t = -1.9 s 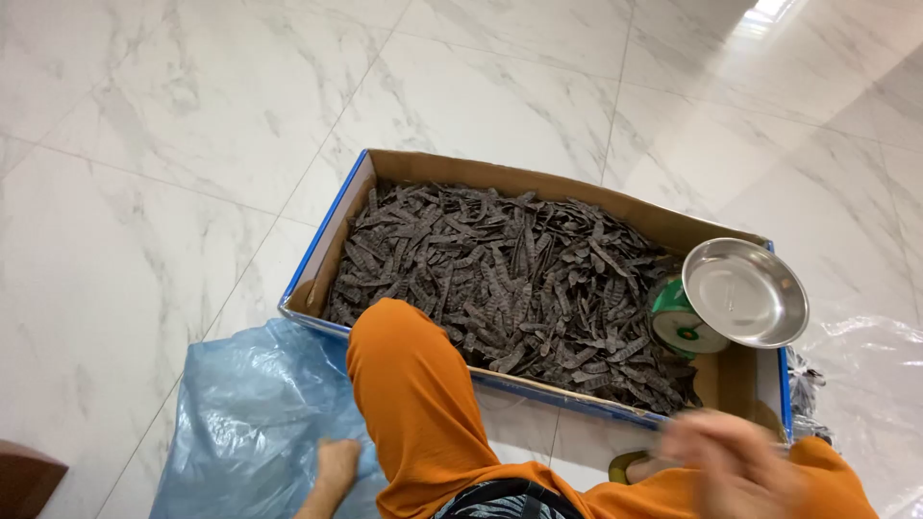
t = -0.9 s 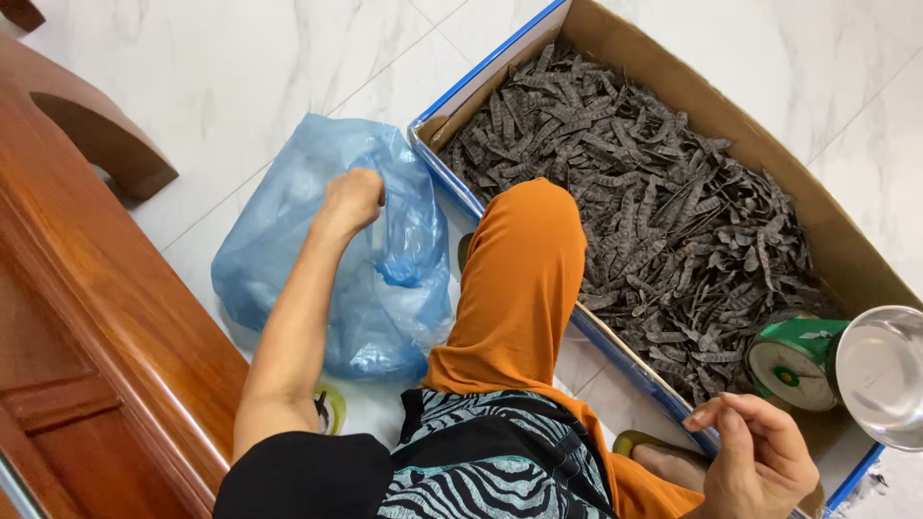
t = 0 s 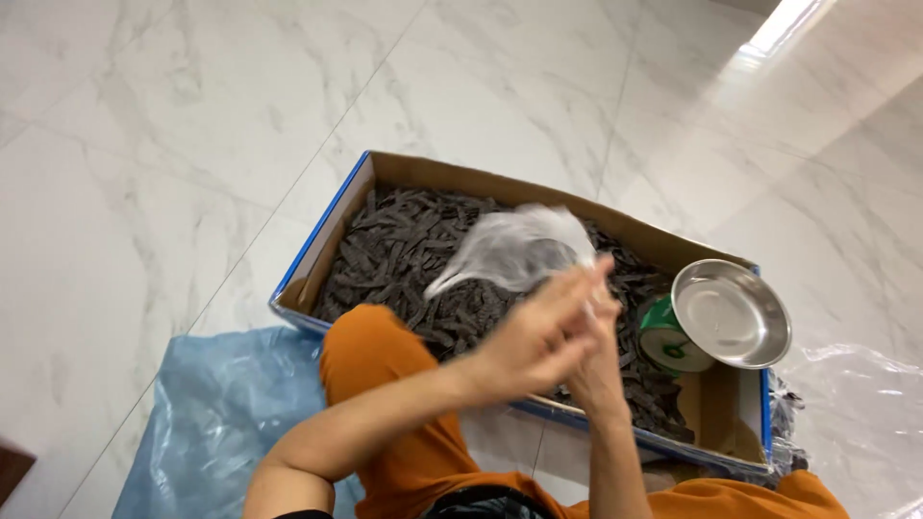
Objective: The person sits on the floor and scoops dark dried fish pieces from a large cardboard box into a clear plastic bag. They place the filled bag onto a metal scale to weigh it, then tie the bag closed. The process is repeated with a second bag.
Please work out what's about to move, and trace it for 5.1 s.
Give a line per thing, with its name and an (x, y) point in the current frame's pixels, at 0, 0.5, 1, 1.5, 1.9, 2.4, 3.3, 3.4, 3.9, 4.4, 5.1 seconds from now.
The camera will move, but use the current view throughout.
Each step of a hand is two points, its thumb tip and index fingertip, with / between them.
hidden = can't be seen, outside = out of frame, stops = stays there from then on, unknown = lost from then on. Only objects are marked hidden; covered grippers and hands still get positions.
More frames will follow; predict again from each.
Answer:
clear plastic bag: (516, 248) (619, 288) (572, 290) (606, 305) (539, 356) (528, 346) (529, 300) (530, 301) (508, 206) (537, 223) (544, 255)
left hand: (582, 338)/(600, 261) (625, 352)/(620, 269) (614, 357)/(614, 281) (586, 343)/(590, 273) (576, 356)/(606, 335) (529, 308)/(574, 311) (475, 288)/(489, 260) (464, 283)/(483, 262) (461, 218)/(467, 186) (484, 234)/(497, 207) (488, 250)/(498, 224)
right hand: (551, 331)/(573, 289) (614, 310)/(637, 290) (592, 322)/(598, 309) (592, 329)/(588, 329) (580, 355)/(575, 347) (580, 359)/(580, 318) (574, 331)/(568, 310) (587, 327)/(580, 312) (571, 316)/(572, 310) (536, 339)/(546, 335) (516, 340)/(533, 336)

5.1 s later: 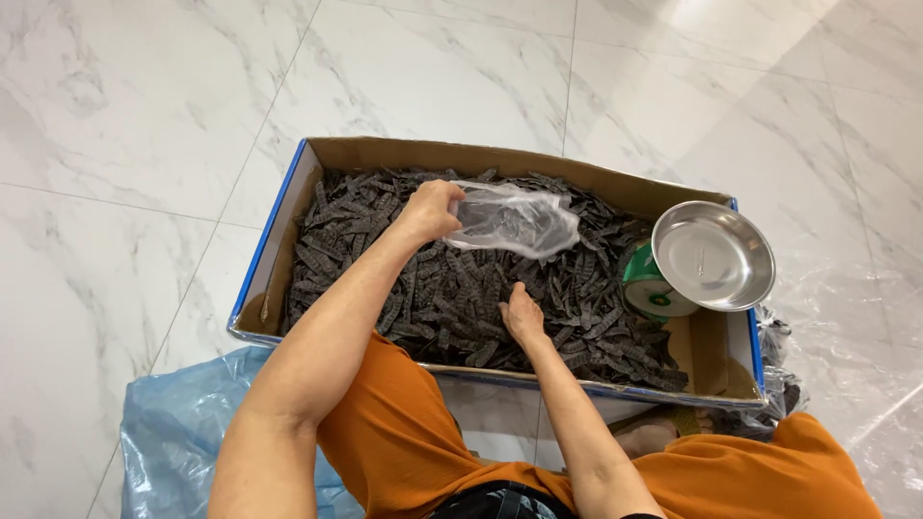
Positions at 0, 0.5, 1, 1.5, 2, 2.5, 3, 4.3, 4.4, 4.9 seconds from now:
clear plastic bag: (512, 221) (501, 211) (495, 208) (492, 222) (500, 217) (493, 230) (497, 228) (499, 225) (498, 229) (506, 287)
handful of dark dried pieces: hidden hidden hidden hidden hidden hidden hidden (611, 270) (615, 267) (556, 265)
left hand: (453, 227)/(459, 197) (450, 227)/(459, 201) (454, 232)/(459, 207) (453, 239)/(458, 211) (447, 231)/(461, 209) (444, 237)/(458, 216) (447, 235)/(459, 210) (455, 260)/(458, 211) (458, 263)/(460, 206) (482, 298)/(488, 242)
right hand: (501, 306)/(517, 299) (537, 295)/(544, 294) (550, 281)/(551, 280) (530, 333)/(530, 333) (555, 332)/(560, 321) (553, 332)/(554, 327) (551, 330)/(548, 315) (595, 276)/(604, 268) (606, 272)/(613, 265) (545, 265)/(552, 261)

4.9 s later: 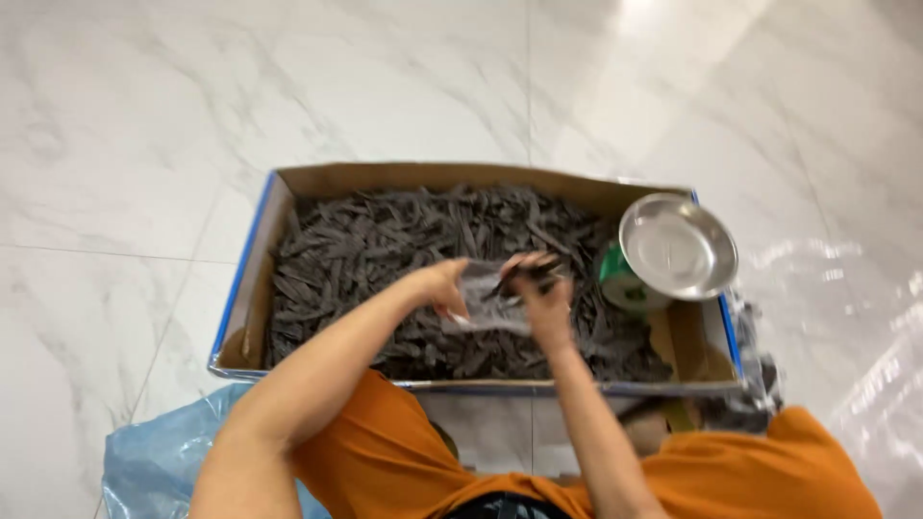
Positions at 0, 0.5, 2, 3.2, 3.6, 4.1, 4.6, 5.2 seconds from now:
clear plastic bag: (486, 300) (494, 295) (459, 279) (452, 269) (465, 279) (463, 277) stops
handful of dark dried pieces: (529, 274) (475, 310) hidden hidden hidden hidden hidden hidden
handful of dark dried pieces: hidden hidden hidden hidden hidden (554, 290) (553, 288) (566, 272)
left hand: (463, 313)/(463, 257) (448, 320)/(454, 284) (409, 287)/(413, 249) (399, 280)/(401, 254) (411, 292)/(413, 269) stops
right hand: (519, 274)/(526, 270) (482, 319)/(477, 299) (516, 351)/(518, 342) (555, 306)/(574, 301) (529, 330)/(541, 327) (540, 293)/(558, 284) (538, 301)/(554, 288) (568, 277)/(572, 260)

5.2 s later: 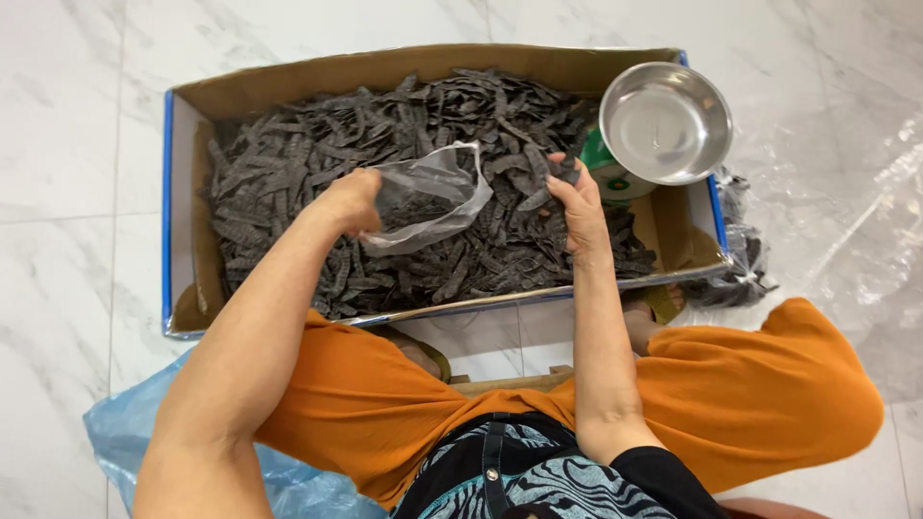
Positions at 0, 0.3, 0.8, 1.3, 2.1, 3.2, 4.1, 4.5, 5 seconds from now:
handful of dark dried pieces: (545, 176) (433, 148) (410, 213) hidden hidden hidden hidden hidden hidden
left hand: (367, 228)/(368, 198) (370, 230)/(370, 203) (374, 238)/(377, 178) (366, 231)/(370, 173) (374, 225)/(376, 168) (365, 227)/(370, 172) (359, 235)/(364, 187) stops
right hand: (548, 182)/(551, 160) (435, 171)/(450, 128) (414, 229)/(407, 206) (484, 199)/(480, 188) (487, 217)/(506, 219) (511, 216)/(515, 216) (483, 269)/(473, 252) (478, 277)/(474, 269) (474, 300)/(459, 282)

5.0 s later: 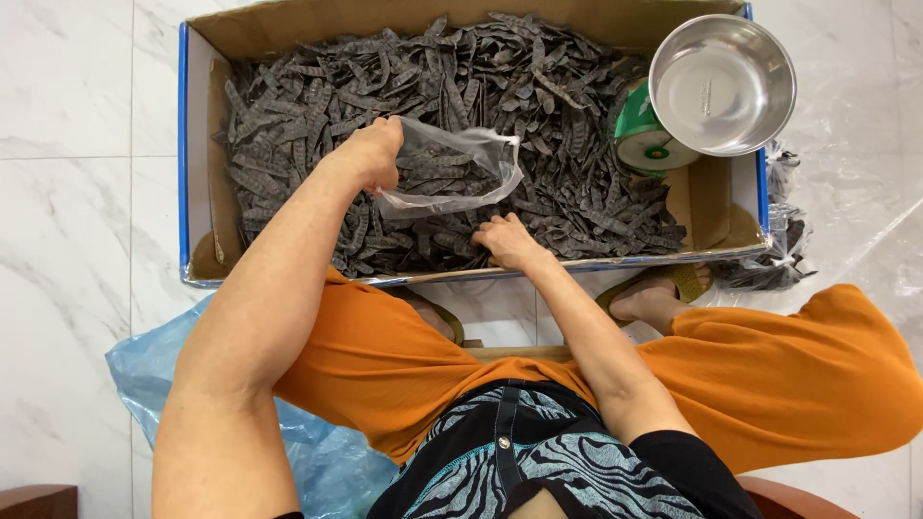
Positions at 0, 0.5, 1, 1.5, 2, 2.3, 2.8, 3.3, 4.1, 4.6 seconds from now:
clear plastic bag: (447, 169) (445, 168) (446, 165) (426, 171) (428, 167) (433, 166) (447, 168) (443, 169) stops
handful of dark dried pieces: hidden hidden (488, 240) (431, 147) (418, 161) hidden hidden hidden hidden hidden
handful of dark dried pieces: hidden hidden hidden hidden hidden hidden hidden (549, 184) (507, 198) (567, 168)
right hand: (492, 262)/(477, 243) (451, 252)/(451, 220) (482, 249)/(478, 222) (428, 168)/(426, 138) (437, 163)/(426, 136) (469, 156)/(469, 142) (500, 227)/(530, 203) (539, 191)/(546, 188) (497, 213)/(511, 182) (547, 177)/(552, 170)

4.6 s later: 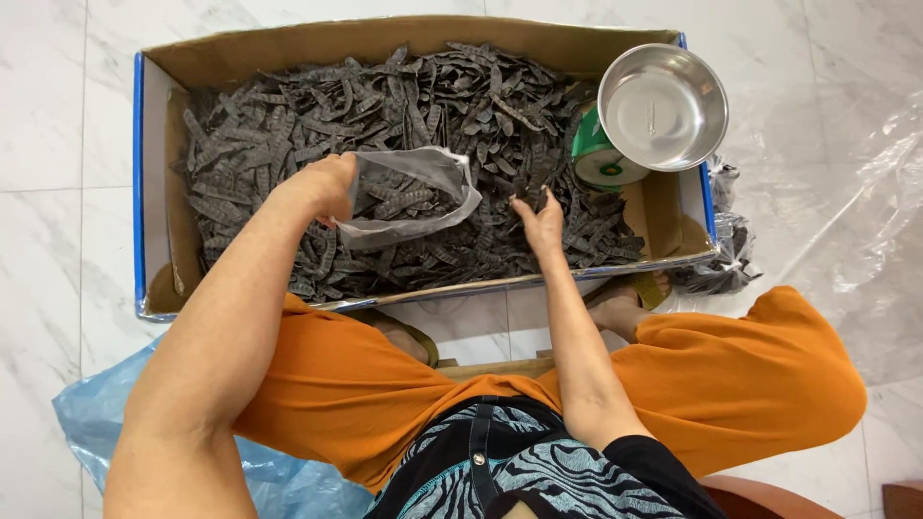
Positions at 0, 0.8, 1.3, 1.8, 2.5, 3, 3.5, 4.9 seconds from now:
handful of dark dried pieces: (532, 192) (401, 189) (371, 197) hidden hidden hidden hidden hidden
right hand: (514, 201)/(518, 194) (399, 204)/(396, 183) (384, 213)/(371, 181) (519, 271)/(510, 241) (529, 212)/(532, 208) (544, 188)/(539, 186) (465, 220)/(496, 213) (452, 164)/(453, 151)

